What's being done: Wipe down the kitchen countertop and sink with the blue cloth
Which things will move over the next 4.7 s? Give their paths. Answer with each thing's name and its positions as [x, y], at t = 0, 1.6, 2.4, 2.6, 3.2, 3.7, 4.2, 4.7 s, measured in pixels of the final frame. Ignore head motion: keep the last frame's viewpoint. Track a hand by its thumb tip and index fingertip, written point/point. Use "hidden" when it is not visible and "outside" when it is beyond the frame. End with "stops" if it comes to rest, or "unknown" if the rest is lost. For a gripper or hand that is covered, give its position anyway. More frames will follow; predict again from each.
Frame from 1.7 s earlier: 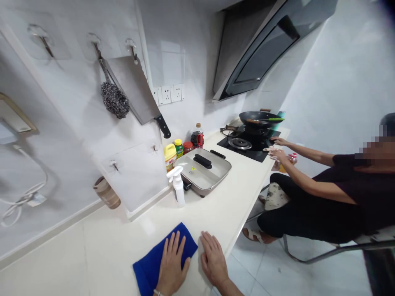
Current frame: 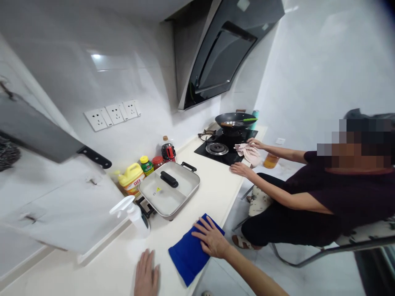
blue cloth: [196, 248] [222, 194] [207, 242] [201, 254] [165, 292] outside outside outside
right hand: [202, 244]/[191, 235] [220, 195]/[218, 185] [205, 243]/[202, 226] [199, 256]/[196, 235] outside/[162, 277] outside [177, 293]/[172, 280] [178, 287]/[177, 272]

